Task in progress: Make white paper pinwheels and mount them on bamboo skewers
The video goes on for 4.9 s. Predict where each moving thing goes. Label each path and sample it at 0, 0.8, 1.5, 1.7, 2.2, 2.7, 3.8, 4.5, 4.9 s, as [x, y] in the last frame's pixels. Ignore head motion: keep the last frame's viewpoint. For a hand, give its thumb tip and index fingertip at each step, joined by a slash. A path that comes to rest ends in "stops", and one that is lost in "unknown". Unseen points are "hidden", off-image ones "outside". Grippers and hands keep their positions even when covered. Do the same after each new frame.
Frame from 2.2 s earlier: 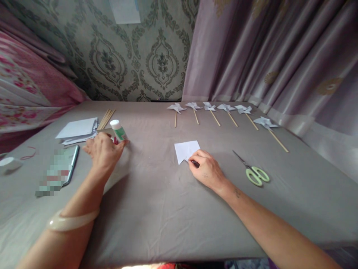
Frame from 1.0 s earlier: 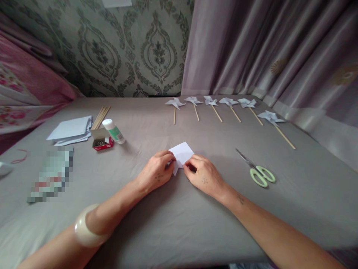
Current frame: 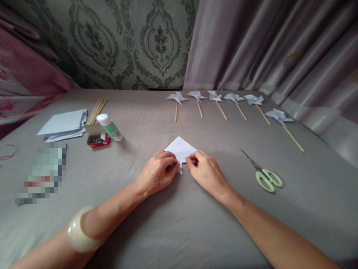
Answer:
left hand: [178, 164]/[179, 168] [177, 163]/[180, 163] [180, 162]/[184, 161] [181, 162]/[184, 161] [181, 161]/[183, 161] [181, 161]/[183, 161] [182, 162]/[182, 162] [185, 164]/[180, 160] [186, 164]/[184, 160]
right hand: [188, 159]/[188, 163] [187, 155]/[187, 159] [188, 156]/[188, 159] [188, 156]/[188, 159] [188, 156]/[187, 159] [187, 157]/[187, 159] [187, 156]/[187, 159] [189, 151]/[188, 154] [200, 144]/[198, 147]

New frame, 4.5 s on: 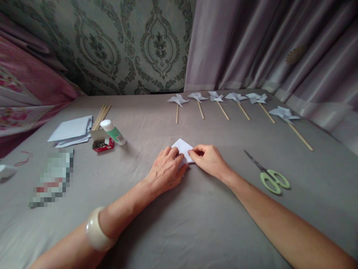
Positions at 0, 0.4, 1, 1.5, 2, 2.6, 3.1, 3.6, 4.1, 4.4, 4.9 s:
left hand: [187, 166]/[182, 163] [188, 167]/[186, 162] [186, 166]/[187, 164] [178, 166]/[183, 166] [175, 166]/[181, 165] [174, 174]/[180, 172] [179, 176]/[181, 174] [179, 176]/[179, 176] [179, 174]/[180, 176] stops
right hand: [191, 153]/[190, 156] [201, 146]/[200, 149] [206, 155]/[196, 146] [199, 156]/[191, 155] [192, 163]/[191, 165] [187, 168]/[185, 170] [187, 162]/[184, 163] [186, 159]/[185, 157] stops

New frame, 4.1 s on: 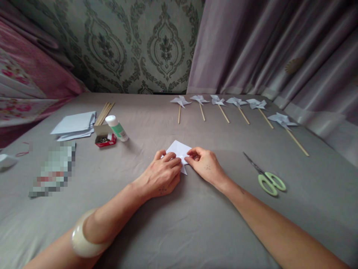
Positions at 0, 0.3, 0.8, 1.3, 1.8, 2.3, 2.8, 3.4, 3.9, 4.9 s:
left hand: [180, 172]/[180, 173] [180, 172]/[181, 173] [180, 171]/[182, 171] [182, 166]/[183, 163] [182, 165]/[183, 163] [183, 164]/[183, 164] [183, 162]/[182, 163] [182, 160]/[184, 160] [170, 155]/[170, 158] [181, 166]/[171, 170]
right hand: [187, 158]/[187, 155] [187, 158]/[187, 155] [186, 158]/[187, 155] [186, 158]/[187, 154] [186, 158]/[187, 155] [187, 157]/[187, 155] [193, 151]/[193, 150] [196, 150]/[195, 149] [188, 159]/[182, 158] [199, 149]/[193, 148]

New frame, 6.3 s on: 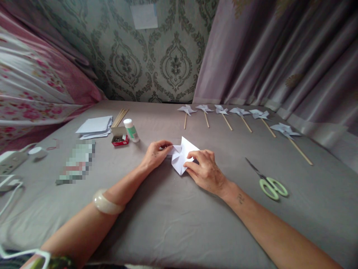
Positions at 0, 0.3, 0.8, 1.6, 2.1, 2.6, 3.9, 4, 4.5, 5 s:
left hand: [172, 147]/[174, 148] [174, 148]/[175, 148] [180, 160]/[181, 162] [180, 166]/[179, 170] [180, 167]/[180, 170] [181, 166]/[179, 170] [181, 166]/[182, 168] stops
right hand: [187, 167]/[185, 167] [186, 168]/[186, 170] [185, 170]/[186, 172] [187, 164]/[188, 167] [187, 161]/[188, 165] stops

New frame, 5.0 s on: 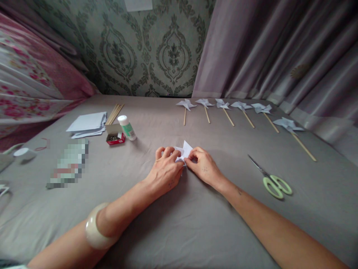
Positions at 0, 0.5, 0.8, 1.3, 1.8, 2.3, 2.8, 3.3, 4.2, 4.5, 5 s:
left hand: [182, 166]/[185, 167] [182, 167]/[185, 167] [181, 167]/[184, 168] [182, 167]/[185, 166] [179, 165]/[182, 167] [165, 147]/[169, 147] [165, 148]/[169, 148] [168, 150]/[172, 150] [174, 159]/[173, 161] [168, 148]/[169, 149] [174, 146]/[176, 146]
right hand: [186, 159]/[189, 163] [186, 159]/[188, 162] [192, 158]/[186, 158] [189, 162]/[182, 160] [188, 163]/[182, 164] [192, 159]/[183, 158] [188, 162]/[181, 160] [185, 163]/[181, 163] [200, 149]/[201, 153] [204, 153]/[200, 150] [187, 167]/[187, 169]

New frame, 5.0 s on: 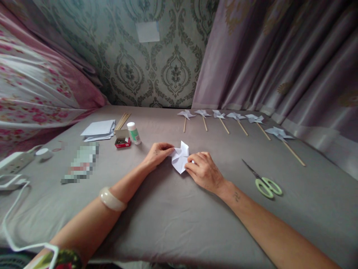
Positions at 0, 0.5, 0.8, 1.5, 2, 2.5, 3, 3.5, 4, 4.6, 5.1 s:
left hand: [175, 149]/[176, 150] [180, 163]/[181, 166] [179, 167]/[180, 171] [180, 168]/[178, 174] [181, 167]/[179, 171] stops
right hand: [186, 167]/[186, 170] [185, 170]/[186, 171] [186, 169]/[186, 171] [187, 164]/[186, 167] [186, 161]/[185, 164] [186, 159]/[187, 162] [186, 159]/[186, 161] [186, 159]/[185, 161] [186, 159]/[186, 162] [189, 160]/[183, 158] [187, 162]/[181, 161]

